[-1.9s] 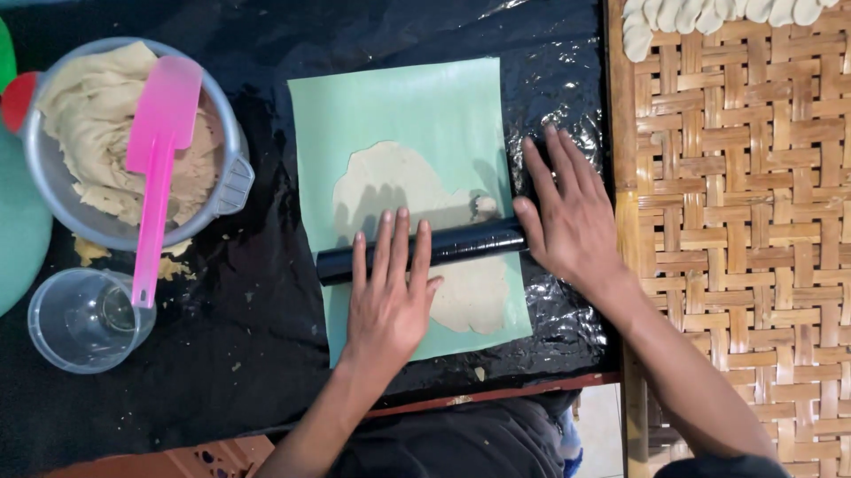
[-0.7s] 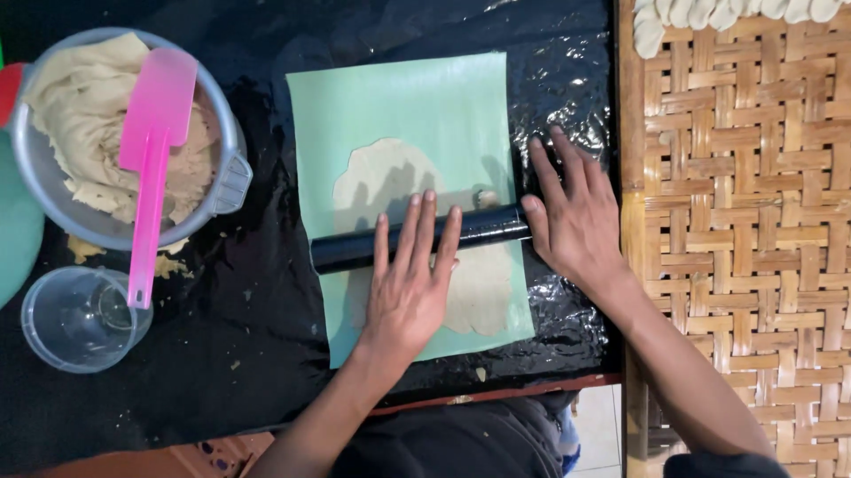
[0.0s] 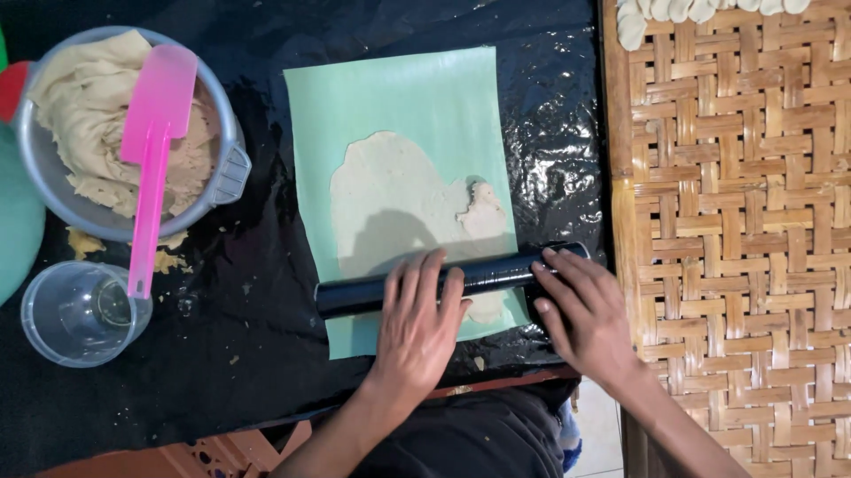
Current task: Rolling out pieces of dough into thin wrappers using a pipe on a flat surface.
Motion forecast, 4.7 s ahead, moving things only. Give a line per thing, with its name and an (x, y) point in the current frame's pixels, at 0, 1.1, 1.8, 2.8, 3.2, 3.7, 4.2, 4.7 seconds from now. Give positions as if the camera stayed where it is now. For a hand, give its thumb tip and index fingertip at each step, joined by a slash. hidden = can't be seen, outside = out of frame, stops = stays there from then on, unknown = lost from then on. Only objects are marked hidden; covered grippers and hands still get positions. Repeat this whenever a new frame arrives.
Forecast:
black rolling pipe: (452, 279) (445, 278) (436, 199) (442, 215) (436, 173) (431, 189) (432, 207) (445, 250)
light green plastic mat: (407, 202) (407, 202) (407, 202) (407, 202) (407, 202) (407, 202) (412, 239) (415, 235)
flattened dough sheet: (412, 232) (414, 231) (421, 235) (419, 240) (428, 242) (425, 248) (422, 261) (415, 260)
left hand: (466, 302)/(455, 265) (457, 294)/(454, 258) (450, 220)/(447, 174) (457, 233)/(449, 182) (460, 154)/(420, 108) (441, 212)/(445, 168) (448, 232)/(453, 185) (466, 271)/(460, 220)
right hand: (538, 299)/(539, 260) (520, 293)/(535, 238) (513, 170)/(528, 117) (515, 168)/(522, 118) (511, 69)/(532, 32) (491, 129)/(498, 91) (512, 138)/(519, 88) (521, 240)/(527, 190)

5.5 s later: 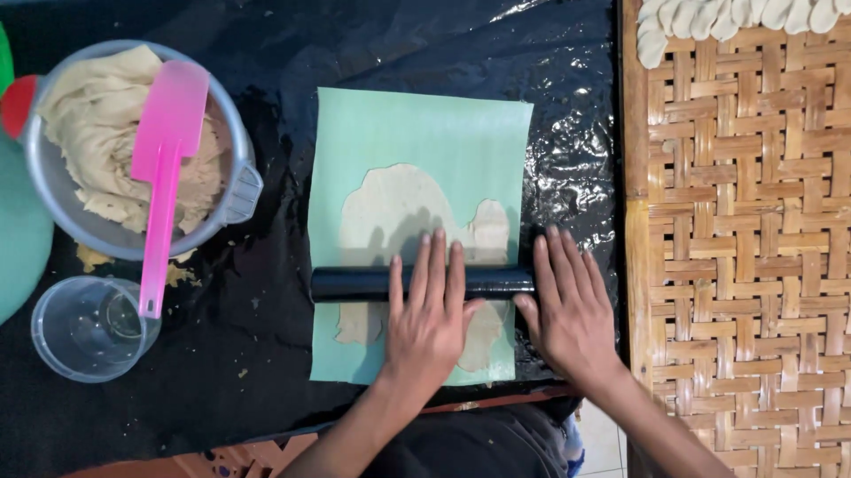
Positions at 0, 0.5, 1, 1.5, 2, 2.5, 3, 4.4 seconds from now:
black rolling pipe: (448, 283) (446, 254) (449, 284) (450, 232) (460, 267) (454, 234) (456, 178) (471, 218)
flattened dough sheet: (420, 267) (424, 265) (422, 272) (429, 272) (431, 270) (429, 273) (436, 283) (443, 309)
left hand: (484, 305)/(457, 245) (490, 230)/(450, 165) (462, 309)/(455, 268) (479, 189)/(447, 130) (463, 298)/(460, 259) (485, 238)/(451, 174) (488, 92)/(444, 18) (497, 194)/(479, 123)
right hand: (517, 294)/(545, 239) (516, 214)/(538, 157) (522, 296)/(540, 250) (511, 176)/(530, 121) (530, 256)/(557, 203) (516, 223)/(540, 170) (528, 77)/(552, 24) (527, 188)/(549, 131)

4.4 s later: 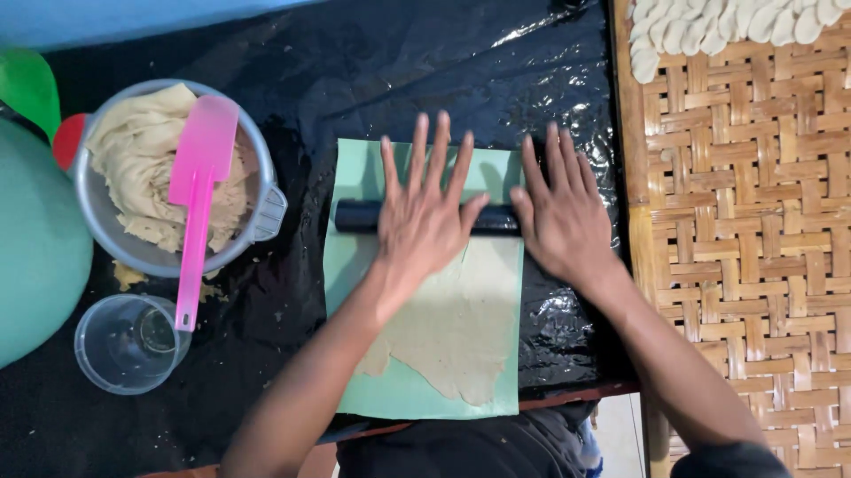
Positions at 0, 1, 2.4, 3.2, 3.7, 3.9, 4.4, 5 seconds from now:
black rolling pipe: (463, 219) (407, 125) (317, 224) stops
pink spatula: (201, 199) (201, 199) (181, 233) (174, 216) (166, 199) (168, 215) (182, 218) (172, 241)
light green plastic mat: (424, 280) (433, 275) (444, 271) stops
flattened dough sheet: (439, 303) (440, 296) (449, 283) stops
left hand: (486, 197)/(465, 134) (405, 194)/(369, 160) (168, 231)/(156, 217) (175, 192)/(179, 202) (203, 162)/(193, 183) (196, 171)/(185, 187) (189, 163)/(200, 182) (184, 205)/(184, 213)
right hand: (514, 191)/(531, 139) (548, 148)/(546, 140) (275, 188)/(292, 125) (260, 187)/(274, 112) (254, 187)/(267, 115) (253, 187)/(267, 115) (251, 190)/(266, 116) (262, 209)/(273, 132)

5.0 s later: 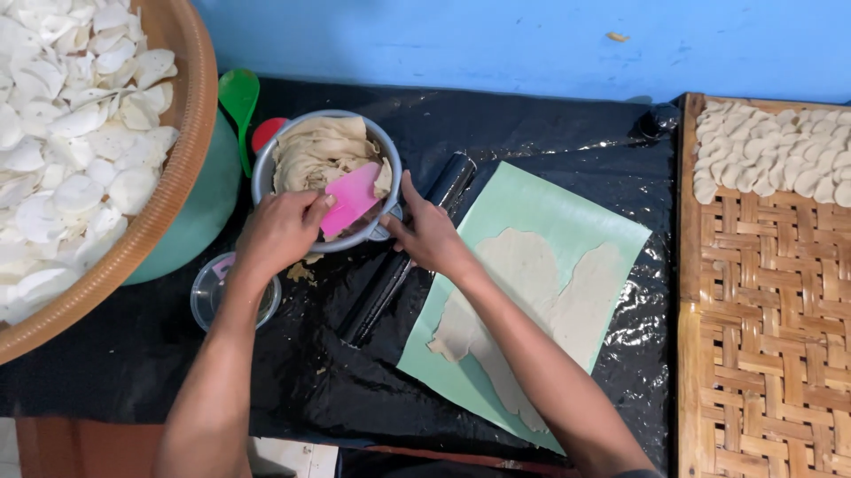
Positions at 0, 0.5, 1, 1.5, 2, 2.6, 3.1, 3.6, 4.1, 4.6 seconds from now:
black rolling pipe: (404, 251) (404, 251) (404, 251) (404, 251) (404, 251) (404, 251) (404, 251) (415, 252) (473, 254) (522, 313)
pink spatula: (306, 223) (307, 229) (420, 291) (487, 291) (496, 308) (504, 321) (375, 201) (353, 191) stops
light green plastic mat: (527, 300) (527, 300) (537, 305) (537, 302) (528, 301) (528, 301) (528, 301) (528, 301) (514, 320) (516, 309)
flattened dough sheet: (527, 313) (527, 313) (537, 325) (537, 320) (528, 321) (528, 321) (528, 321) (528, 321) (518, 339) (515, 337)
small lump of dough: (382, 179) (380, 173) (518, 256) (587, 273) (587, 286) (579, 289) (572, 292) (572, 292) (572, 292) hidden
left hand: (330, 198)/(322, 206) (328, 201)/(328, 218) (446, 273)/(424, 286) (511, 290)/(501, 285) (488, 330)/(523, 293) (506, 347)/(525, 302) (386, 214)/(367, 192) (412, 268)/(393, 257) (454, 287)/(433, 244) (498, 330)/(527, 294)
right hand: (381, 219)/(407, 168) (389, 227)/(402, 185) (644, 221)/(654, 204) (648, 245)/(652, 230) (646, 248)/(649, 230) (647, 249)/(648, 231) (642, 235)/(647, 229) (623, 237)/(627, 230) (616, 246)/(619, 225) (597, 310)/(603, 277)

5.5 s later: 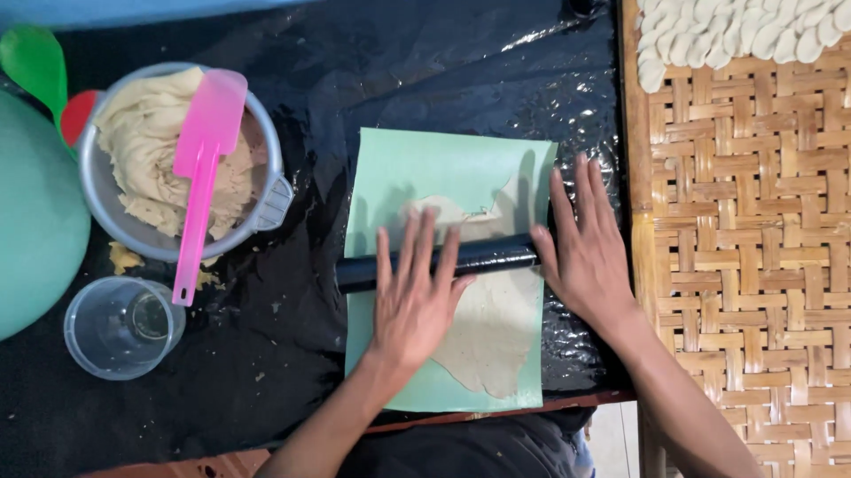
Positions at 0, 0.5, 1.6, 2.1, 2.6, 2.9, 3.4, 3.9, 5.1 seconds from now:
black rolling pipe: (464, 259) (466, 250) (476, 215) (463, 173) (497, 289) (486, 277) (470, 261) (469, 258) (474, 236)
light green plastic mat: (449, 272) (449, 272) (449, 272) (449, 272) (449, 272) (449, 272) (449, 272) (458, 262) (464, 253)
flattened dough sheet: (459, 289) (460, 302) (462, 301) (461, 299) (456, 283) (455, 272) (458, 275) (463, 278) (466, 268)
left hand: (475, 281)/(449, 225) (475, 240)/(448, 186) (474, 209)/(449, 153) (459, 189)/(438, 151) (494, 329)/(463, 289) (480, 322)/(470, 273) (467, 266)/(409, 214) (463, 305)/(440, 267) (461, 229)/(420, 176)
right hand: (539, 225)/(561, 170) (526, 199)/(541, 143) (522, 197)/(534, 144) (521, 96)/(544, 59) (531, 238)/(527, 202) (502, 229)/(489, 181) (434, 182)/(443, 112) (489, 134)/(494, 127) (481, 180)/(485, 123)

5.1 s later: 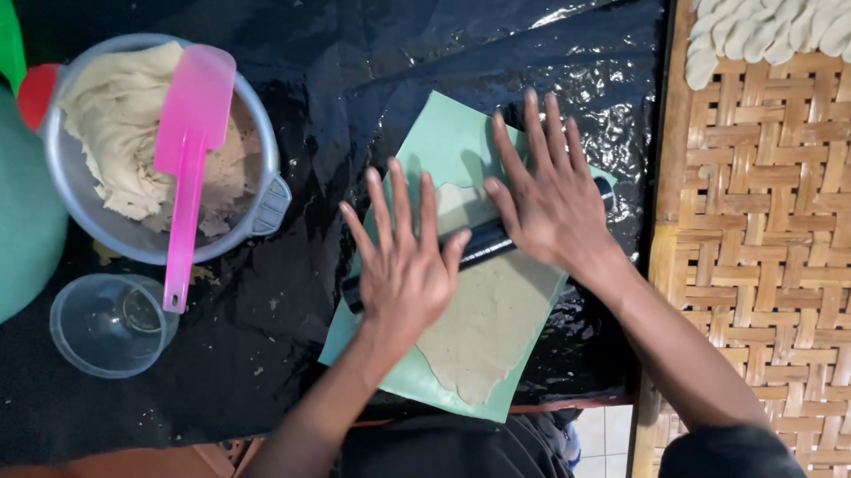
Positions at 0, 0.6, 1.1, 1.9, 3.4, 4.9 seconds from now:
black rolling pipe: (479, 243) (472, 252) (469, 224) (461, 204) (434, 185) (390, 163)
light green plastic mat: (467, 259) (463, 272) (463, 266) (479, 288) (482, 267) (545, 231)
flattened dough sheet: (468, 275) (465, 289) (463, 279) (482, 296) (473, 274) (543, 234)
left hand: (465, 235)/(423, 175) (462, 285)/(456, 242) (473, 224)/(430, 168) (463, 225)/(442, 175) (432, 184)/(377, 132) (397, 221)/(351, 175)
right hand: (490, 182)/(498, 118) (516, 172)/(532, 117) (502, 179)/(502, 122) (537, 52)/(532, 18) (433, 119)/(424, 66) (599, 190)/(615, 158)

